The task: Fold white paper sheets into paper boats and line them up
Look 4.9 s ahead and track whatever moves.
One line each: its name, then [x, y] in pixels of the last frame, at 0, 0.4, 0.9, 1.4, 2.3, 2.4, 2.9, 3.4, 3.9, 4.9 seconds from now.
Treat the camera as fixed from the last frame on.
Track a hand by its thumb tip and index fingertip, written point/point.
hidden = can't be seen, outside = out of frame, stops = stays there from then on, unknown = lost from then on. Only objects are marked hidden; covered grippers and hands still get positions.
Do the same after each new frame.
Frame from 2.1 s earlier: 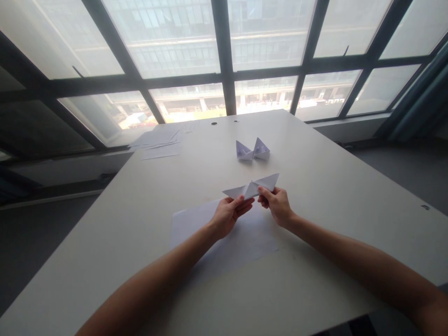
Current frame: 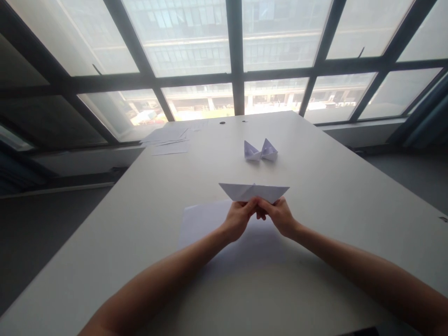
white paper boat: [254, 192] [239, 186] [258, 187] [251, 195] [250, 196] [249, 193] [251, 197] [244, 206] [286, 166] [284, 148]
left hand: [257, 198]/[261, 209] [245, 189]/[247, 187] [236, 185]/[240, 183] [239, 191]/[244, 191] [241, 189]/[243, 183] [238, 188]/[240, 182] [238, 187]/[241, 180] [240, 186]/[244, 185] [225, 182]/[228, 178] [229, 184]/[231, 178]
right hand: [256, 200]/[257, 209] [269, 192]/[260, 201] [261, 197]/[262, 203] [267, 199]/[263, 206] [263, 205]/[259, 185] [265, 211]/[263, 181] [263, 195]/[266, 201] [246, 210]/[254, 210] [288, 166]/[291, 170] [283, 146]/[289, 142]

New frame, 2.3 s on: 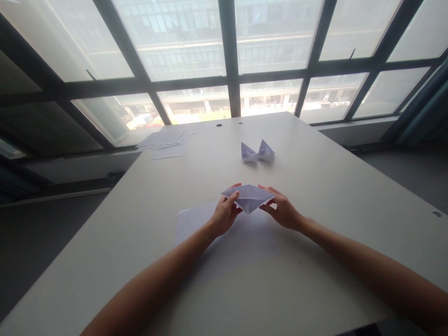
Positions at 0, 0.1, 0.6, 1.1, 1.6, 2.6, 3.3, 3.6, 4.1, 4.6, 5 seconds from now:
white paper boat: [249, 197] [248, 194] [249, 198] [243, 208] [283, 166] [281, 149] stops
white paper sheet: [230, 237] [230, 237] [230, 237] [230, 237] [230, 237] [230, 237] [230, 237] [227, 233] [242, 225] stops
left hand: [239, 191]/[241, 184] [236, 189]/[238, 184] [236, 189]/[239, 182] [238, 187]/[242, 186] [223, 184]/[226, 180] [227, 186]/[229, 180] [236, 197]/[241, 196] [227, 232]/[231, 222] [240, 219]/[247, 206] [237, 211]/[239, 197] [241, 220]/[243, 200]
right hand: [261, 206]/[257, 186] [263, 212]/[260, 182] [261, 196]/[264, 202] [244, 211]/[252, 211] [285, 166]/[288, 170] [280, 146]/[285, 142] [269, 163]/[263, 163] [242, 225]/[227, 215] [256, 241]/[252, 217] [252, 215]/[246, 198] [254, 212]/[249, 199]

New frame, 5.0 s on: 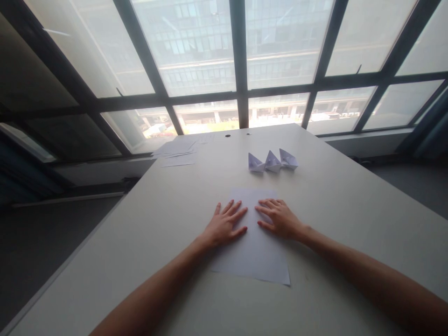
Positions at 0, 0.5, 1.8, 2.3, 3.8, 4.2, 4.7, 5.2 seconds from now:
white paper sheet: [251, 232] [252, 235] [259, 233] [259, 216] [262, 228] [261, 231] [262, 236] [261, 235]
left hand: [247, 229]/[249, 210] [247, 234]/[251, 212] [255, 252]/[263, 226] [250, 228]/[250, 214] [240, 222]/[240, 206] [245, 230]/[244, 216] [246, 233]/[248, 217] [246, 233]/[247, 220]
right hand: [260, 222]/[255, 209] [265, 216]/[258, 205] [275, 198]/[275, 194] [287, 194]/[287, 196] [263, 220]/[254, 210] [257, 220]/[249, 212] [258, 229]/[249, 215] [256, 230]/[248, 216]

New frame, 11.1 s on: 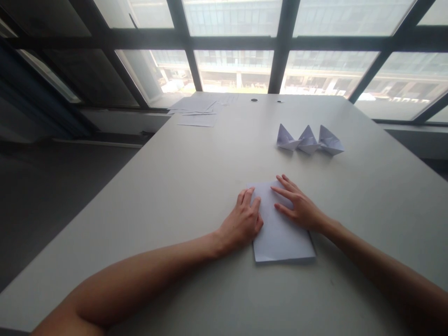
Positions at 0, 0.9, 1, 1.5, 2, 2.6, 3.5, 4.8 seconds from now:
left hand: [258, 214]/[263, 202] [257, 215]/[263, 203] [257, 215]/[263, 203] [260, 217]/[262, 202] [270, 225]/[262, 200] [270, 226]/[267, 198] [267, 225]/[264, 199] [265, 224]/[263, 199]

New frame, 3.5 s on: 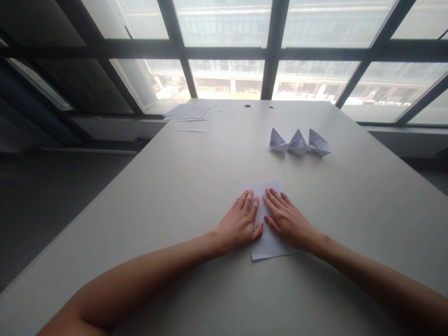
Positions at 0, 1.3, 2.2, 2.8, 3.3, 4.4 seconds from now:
white paper sheet: [271, 220] [274, 222] [271, 221] [273, 222] [274, 222] [271, 205]
left hand: [262, 224]/[259, 199] [260, 223]/[258, 199] [261, 222]/[258, 198] [260, 222]/[258, 198] [260, 222]/[258, 199] [261, 208]/[253, 179]
right hand: [266, 217]/[262, 196] [275, 189]/[277, 172] [263, 211]/[260, 189] [273, 201]/[268, 182] [280, 197]/[279, 178] [287, 195]/[287, 199]

